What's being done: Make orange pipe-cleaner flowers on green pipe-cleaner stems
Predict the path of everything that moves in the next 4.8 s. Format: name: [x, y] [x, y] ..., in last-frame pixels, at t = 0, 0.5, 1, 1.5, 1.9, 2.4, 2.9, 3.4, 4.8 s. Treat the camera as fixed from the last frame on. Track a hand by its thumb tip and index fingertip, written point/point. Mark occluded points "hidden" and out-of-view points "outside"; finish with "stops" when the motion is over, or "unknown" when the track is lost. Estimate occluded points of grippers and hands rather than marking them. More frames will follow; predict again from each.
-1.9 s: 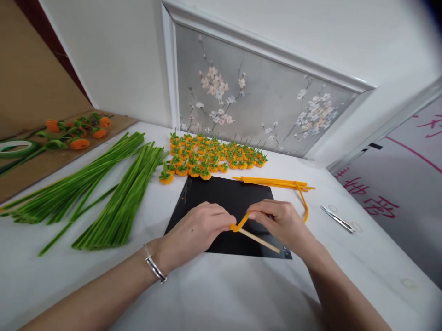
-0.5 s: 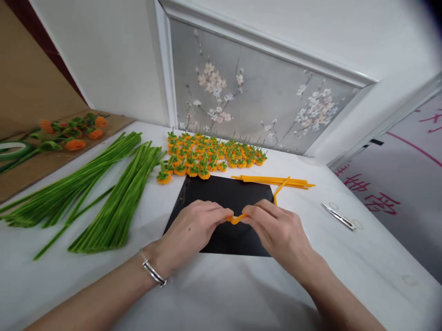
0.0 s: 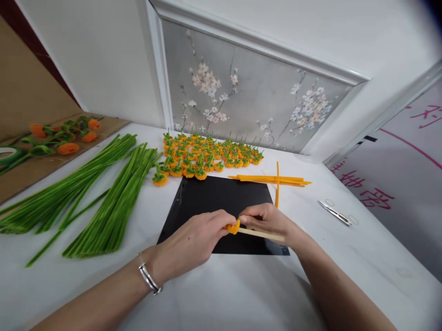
wooden stick: [249, 232] [234, 209] [234, 206] [231, 217] [243, 237] [243, 225] [233, 212] [241, 231] [237, 224]
left hand: [224, 229]/[235, 232] [217, 214]/[232, 209] [224, 213]/[231, 213] [221, 219]/[229, 224] [232, 235]/[229, 246] [230, 227]/[241, 227] [222, 215]/[231, 214] [233, 234]/[234, 232] [227, 225]/[235, 220]
right hand: [239, 218]/[241, 230] [234, 229]/[244, 243] [235, 228]/[241, 240] [240, 223]/[239, 229] [241, 214]/[242, 219] [240, 230]/[245, 241] [248, 233]/[242, 242] [247, 213]/[242, 214] [247, 228]/[245, 235]

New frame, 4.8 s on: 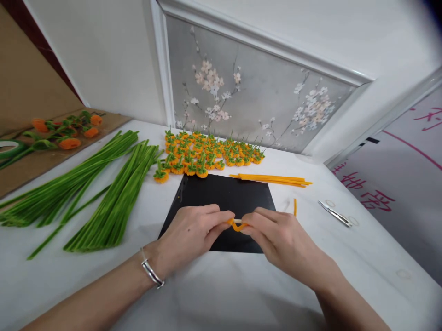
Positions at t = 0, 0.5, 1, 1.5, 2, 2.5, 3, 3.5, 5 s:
wooden stick: [238, 222] [246, 238] [242, 220] [232, 211] [231, 223] [246, 237] [241, 215] [236, 212] [246, 230]
orange pipe cleaner: [237, 227] [242, 228] [234, 222] [231, 224] [236, 222] [237, 233] [232, 217] [232, 218] [240, 229]
left hand: [227, 222]/[235, 218] [239, 237]/[231, 238] [231, 221]/[239, 213] [225, 216]/[225, 223] [230, 224]/[232, 224] [235, 232]/[233, 228] [232, 220]/[240, 223] [228, 219]/[233, 226] [236, 232]/[247, 227]
right hand: [247, 226]/[245, 233] [244, 212]/[260, 228] [241, 228]/[242, 242] [237, 233]/[239, 241] [241, 222]/[240, 224] [241, 220]/[245, 227] [241, 228]/[248, 242] [245, 222]/[243, 230] [239, 226]/[250, 240]

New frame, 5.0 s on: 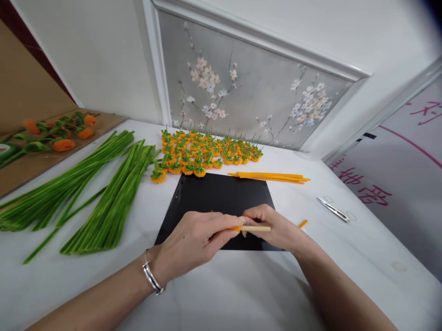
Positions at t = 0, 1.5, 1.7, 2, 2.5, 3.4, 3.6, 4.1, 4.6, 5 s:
wooden stick: [244, 228] [238, 216] [238, 218] [238, 223] [238, 217] [234, 227] [241, 231] [237, 217] [234, 220] [241, 228]
orange pipe cleaner: [238, 228] [234, 220] [235, 221] [234, 226] [233, 219] [233, 224] [236, 228] [233, 222] [232, 223] [236, 226]
left hand: [234, 230]/[245, 225] [226, 220]/[238, 216] [228, 221]/[239, 219] [228, 225]/[234, 231] [226, 223]/[237, 209] [233, 229]/[231, 228] [233, 231]/[232, 234] [228, 221]/[237, 215] [227, 224]/[232, 217] [234, 229]/[234, 226]
right hand: [237, 224]/[249, 238] [246, 232]/[258, 244] [247, 233]/[260, 247] [247, 238]/[264, 252] [245, 234]/[255, 244] [242, 218]/[237, 221] [243, 215]/[237, 218] [239, 239]/[245, 244] [244, 224]/[244, 231] [246, 213]/[241, 217]

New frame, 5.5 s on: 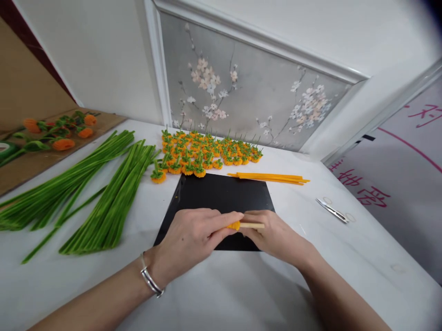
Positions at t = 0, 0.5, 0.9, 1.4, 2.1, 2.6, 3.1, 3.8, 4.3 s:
wooden stick: [242, 225] [233, 211] [233, 212] [235, 212] [233, 222] [232, 228] [244, 234] [234, 215] [244, 228]
left hand: [231, 226]/[243, 214] [224, 216]/[230, 210] [224, 217]/[228, 212] [226, 217]/[232, 207] [225, 222]/[234, 220] [235, 235]/[237, 228] [235, 231]/[235, 227] [227, 219]/[232, 213] [237, 229]/[237, 229]
right hand: [239, 226]/[239, 236] [245, 234]/[252, 243] [246, 233]/[255, 245] [249, 233]/[256, 247] [243, 237]/[252, 246] [242, 220]/[243, 229] [241, 222]/[249, 236] [239, 232]/[244, 239] [242, 215]/[240, 221]

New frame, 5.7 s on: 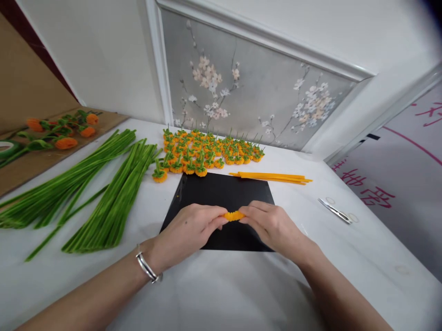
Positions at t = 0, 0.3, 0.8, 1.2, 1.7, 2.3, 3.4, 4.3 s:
wooden stick: [233, 216] [232, 222] [230, 221] [229, 228] [238, 230] [243, 227] [233, 222] [234, 210]
orange pipe cleaner: [234, 216] [232, 223] [230, 221] [228, 228] [230, 229] [231, 225] [235, 222] [227, 211]
left hand: [224, 216]/[228, 225] [232, 220]/[233, 229] [222, 224]/[227, 227] [223, 228]/[231, 221] [227, 231]/[226, 234] [231, 229]/[239, 220] [235, 226]/[235, 221] [225, 212]/[234, 208]
right hand: [243, 217]/[238, 216] [239, 223]/[239, 229] [239, 222]/[243, 224] [231, 227]/[234, 230] [235, 238]/[235, 220] [245, 222]/[238, 231] [248, 216]/[241, 218] [234, 213]/[236, 225]

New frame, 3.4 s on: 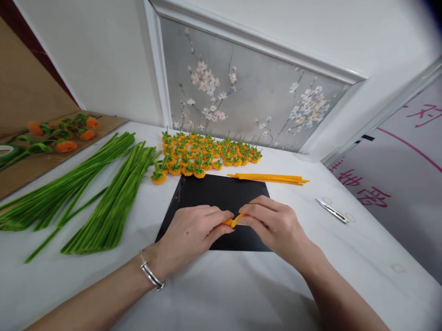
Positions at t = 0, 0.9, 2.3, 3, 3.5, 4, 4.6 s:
wooden stick: [231, 222] [232, 210] [236, 222] [227, 204] [225, 203] [228, 217] [239, 224]
orange pipe cleaner: [232, 222] [225, 212] [230, 221] [220, 207] [223, 212] [229, 217] [230, 224]
left hand: [232, 226]/[232, 222] [223, 212]/[232, 208] [227, 222]/[226, 224] [223, 210]/[229, 204] [219, 207]/[226, 203] [226, 220]/[232, 219] [227, 225]/[240, 215]
right hand: [244, 216]/[238, 218] [231, 213]/[234, 226] [236, 204]/[233, 207] [237, 218]/[235, 226] [238, 222]/[235, 225] [242, 209]/[236, 213] [237, 215]/[243, 227]

